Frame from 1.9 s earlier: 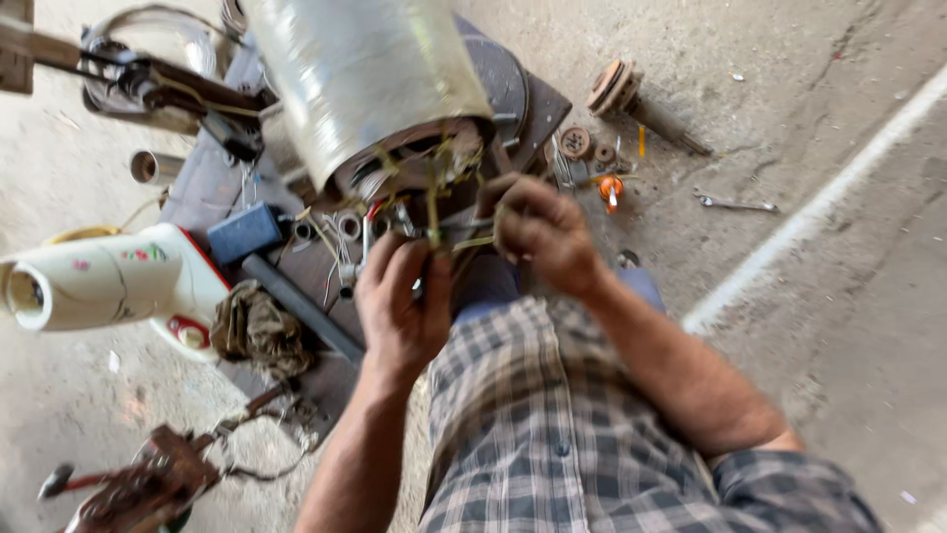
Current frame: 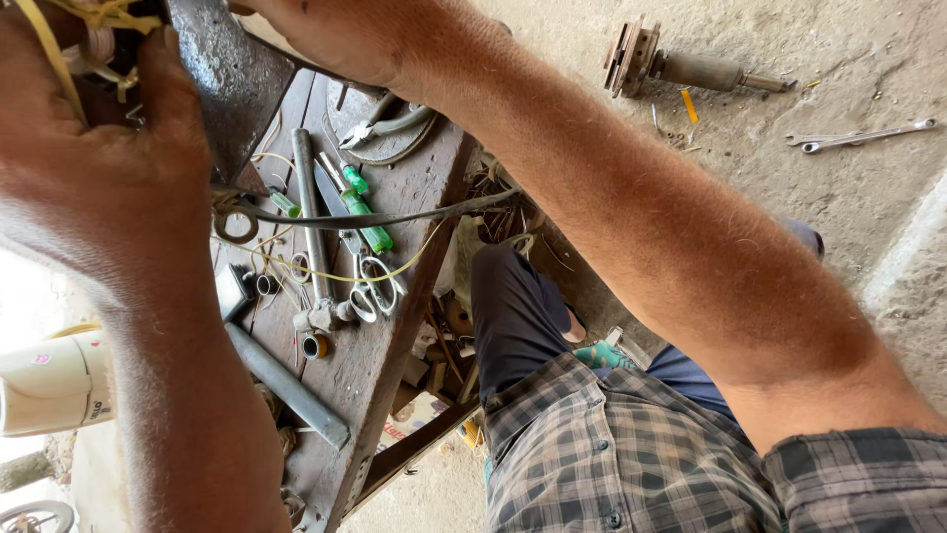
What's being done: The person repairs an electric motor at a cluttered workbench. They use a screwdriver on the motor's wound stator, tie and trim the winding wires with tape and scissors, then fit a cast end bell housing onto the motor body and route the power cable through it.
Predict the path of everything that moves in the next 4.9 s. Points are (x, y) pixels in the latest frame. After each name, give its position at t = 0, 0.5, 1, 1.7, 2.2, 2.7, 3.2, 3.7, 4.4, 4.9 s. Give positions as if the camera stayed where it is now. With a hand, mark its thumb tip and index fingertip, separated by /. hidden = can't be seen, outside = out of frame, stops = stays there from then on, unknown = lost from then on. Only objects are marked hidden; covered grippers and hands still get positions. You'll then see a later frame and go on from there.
electric motor with silver cylindrical body: (163, 37) (145, 29) (96, 24) (131, 52) outside outside stops
yellow binding tape strip: (56, 59) (42, 63) (105, 100) (106, 175) (29, 53) (360, 181) (201, 3) (216, 51) outside outside
left hand: (151, 95)/(105, 56) (145, 97)/(102, 59) (108, 169)/(106, 152) outside/(52, 75) (39, 84)/(116, 100) (216, 60)/(154, 7) (214, 36)/(205, 1) (245, 101)/(224, 76) (119, 35)/(120, 28) (89, 74)/(77, 57)

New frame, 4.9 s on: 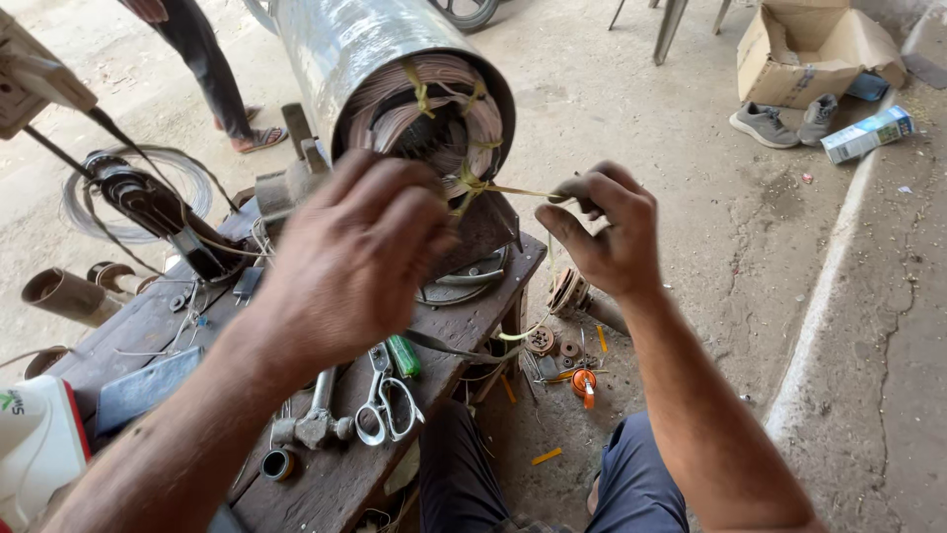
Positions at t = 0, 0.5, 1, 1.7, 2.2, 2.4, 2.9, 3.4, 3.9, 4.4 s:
yellow binding tape strip: (503, 190) (505, 177) (537, 357) (537, 311) (521, 280) (515, 401) (494, 304) (483, 173) (500, 223) (487, 219)
left hand: (447, 221)/(439, 210) (492, 208)/(467, 209) (504, 241)/(504, 220) (472, 237)/(492, 219) (477, 208)/(477, 198) (494, 216)/(499, 215) (487, 240)/(504, 234) (429, 230)/(434, 216) (497, 303)/(524, 276) (496, 310)/(531, 277)
right hand: (542, 201)/(554, 202) (527, 169)/(556, 189) (553, 278)/(550, 286) (510, 207)/(496, 199) (500, 218)/(497, 204) (506, 192)/(496, 176) (510, 183)/(489, 175) (534, 149)/(548, 128) (544, 169)/(541, 162) (547, 189)/(525, 207)

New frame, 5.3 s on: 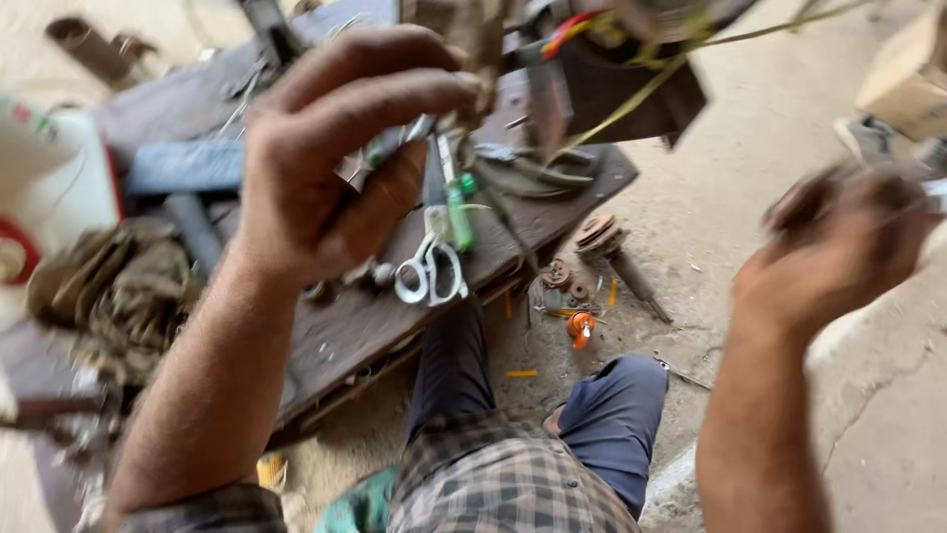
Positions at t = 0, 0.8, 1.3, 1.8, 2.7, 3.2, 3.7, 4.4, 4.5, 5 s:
electric motor with silver cylindrical body: (636, 22) (636, 22) outside outside outside stops
large metal scissors: (434, 230) (454, 272) (513, 324) (640, 375) (695, 334) (696, 238) (686, 196) (580, 323) (564, 345) (570, 341)
yellow binding tape strip: (666, 71) (666, 71) (666, 71) (582, 53) (595, 47) (580, 80) (570, 79) (462, 263) (438, 263) (453, 321)
left hand: (404, 143)/(441, 117) (472, 203)/(472, 172) (570, 108)/outside (470, 75)/outside (658, 78)/(672, 48) (560, 150)/(572, 117) (553, 152)/(566, 117) (444, 251)/(448, 236) (464, 316)/(470, 301) (529, 435)/(535, 425)
right hand: (816, 188)/(804, 187) (420, 324)/(427, 295) (507, 365)/(540, 359) (629, 431)/(611, 401) (702, 394)/(658, 364) (741, 315)/(703, 291) (768, 242)/(697, 239) (589, 373)/(587, 369) (562, 404)/(571, 395) (558, 396)/(583, 389)

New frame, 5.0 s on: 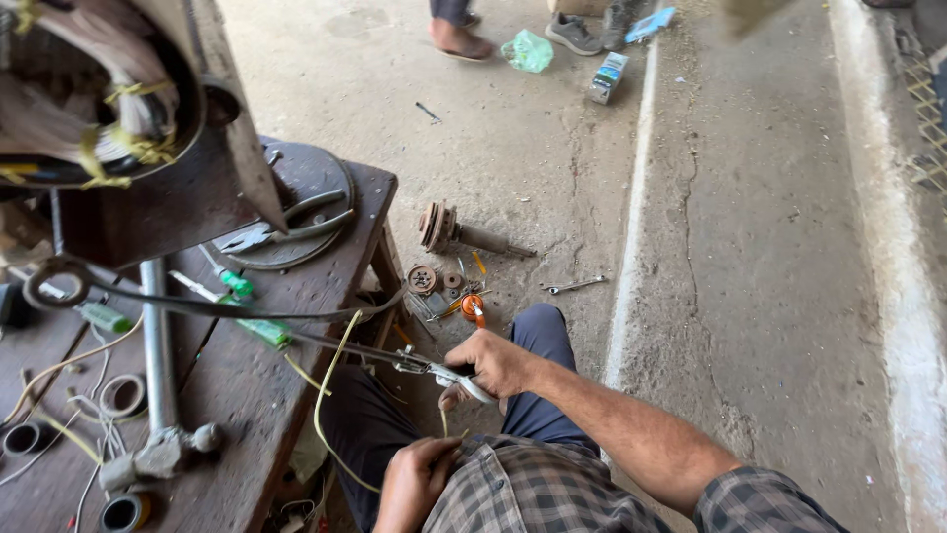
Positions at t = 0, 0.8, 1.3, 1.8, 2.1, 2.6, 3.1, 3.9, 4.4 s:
large metal scissors: (414, 363) (384, 369) (345, 368) (317, 374) (409, 395) (383, 301) (253, 276) (259, 284) (261, 284)
yellow binding tape strip: (320, 415) (294, 446) (299, 462) (306, 441) (215, 498) (388, 391) (358, 408) (376, 385) (388, 359)
left hand: (456, 453)/(456, 440) (473, 478)/(477, 463) (482, 511)/(486, 495) (409, 498)/(408, 483) outside (441, 485)/(443, 473) (414, 501)/(416, 488) (458, 487)/(458, 475) (459, 507)/(460, 488)
right hand: (446, 409)/(465, 384) (424, 414)/(451, 377) (391, 404)/(412, 371) (359, 409)/(385, 384) (459, 411)/(463, 387) (419, 331)/(423, 317) (268, 298)/(275, 284) (291, 294)/(291, 280) (400, 346)/(399, 336)

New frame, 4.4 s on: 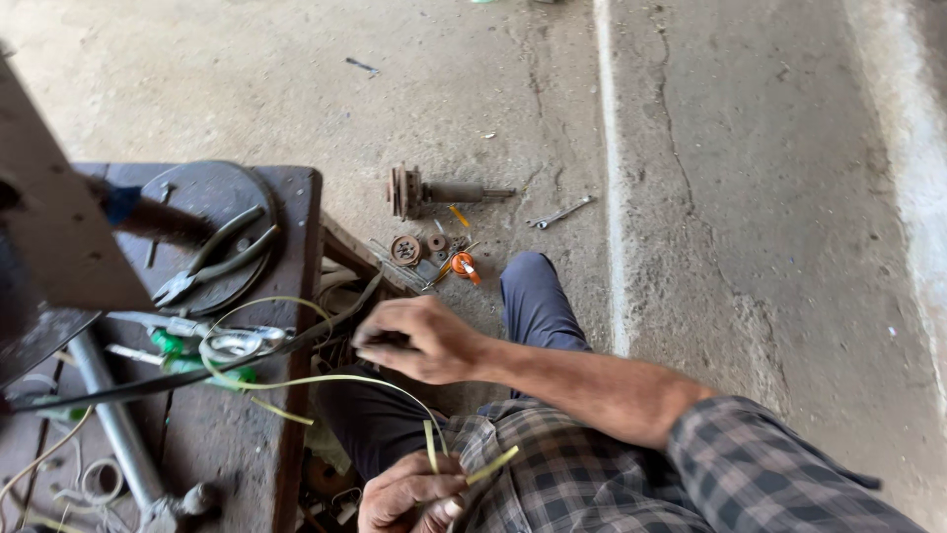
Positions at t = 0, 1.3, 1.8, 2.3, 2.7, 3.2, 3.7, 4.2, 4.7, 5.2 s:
yellow binding tape strip: (348, 379) (378, 341) (357, 397) (371, 373) (396, 369) (423, 360) hidden hidden hidden hidden
left hand: (465, 503)/(462, 483) (375, 456)/(372, 438) (398, 438)/(390, 419) (363, 449)/(356, 432) (354, 445)/(341, 430) (175, 509)/(157, 494) (252, 453)/(237, 441) (257, 450)/(245, 437) (248, 455)/(246, 449) (260, 427)/(261, 418)
right hand: (364, 356)/(361, 345) (434, 366)/(429, 363) (434, 409)/(427, 398) (426, 384)/(421, 378) (437, 370)/(432, 356) (453, 348)/(446, 337) (475, 389)/(467, 374) (471, 415)/(464, 400) (463, 430)/(453, 415) (458, 433)/(448, 419)

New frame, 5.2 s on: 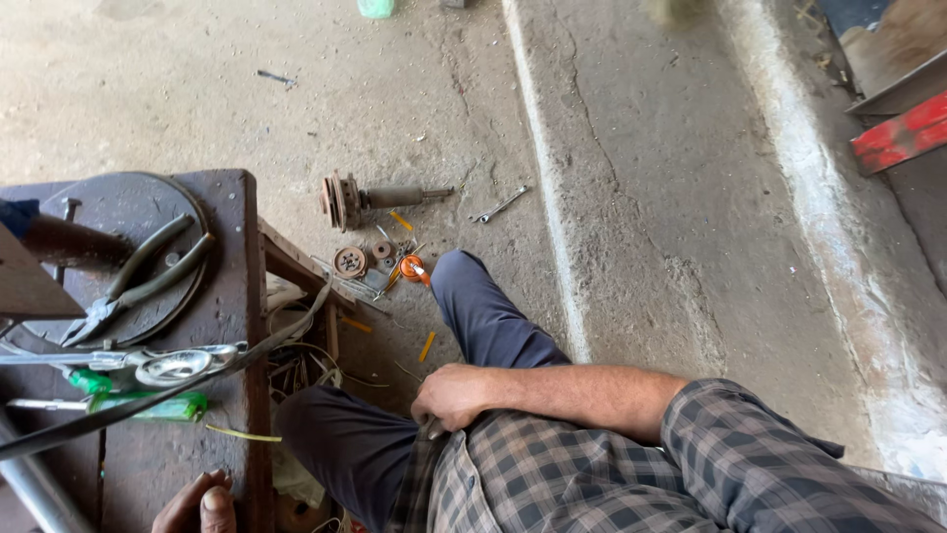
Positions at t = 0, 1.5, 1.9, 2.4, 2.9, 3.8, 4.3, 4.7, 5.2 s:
electric motor with silver cylindrical body: outside outside outside outside outside outside outside (39, 165) outside
left hand: (215, 470)/(213, 462) (297, 455)/(282, 445) (339, 479)/(325, 478) (313, 429)/(305, 436) (206, 438)/(208, 438) outside (93, 180)/(112, 224) (338, 320)/(318, 317) (56, 316)/outside
right hand: (438, 433)/(425, 422) (481, 296)/(486, 276) (501, 316)/(512, 302) (478, 338)/(485, 321) (426, 255)/(436, 244) (368, 221)/(328, 196) (380, 197)/(359, 194) (429, 220)/(417, 217) (351, 307)/(332, 271)

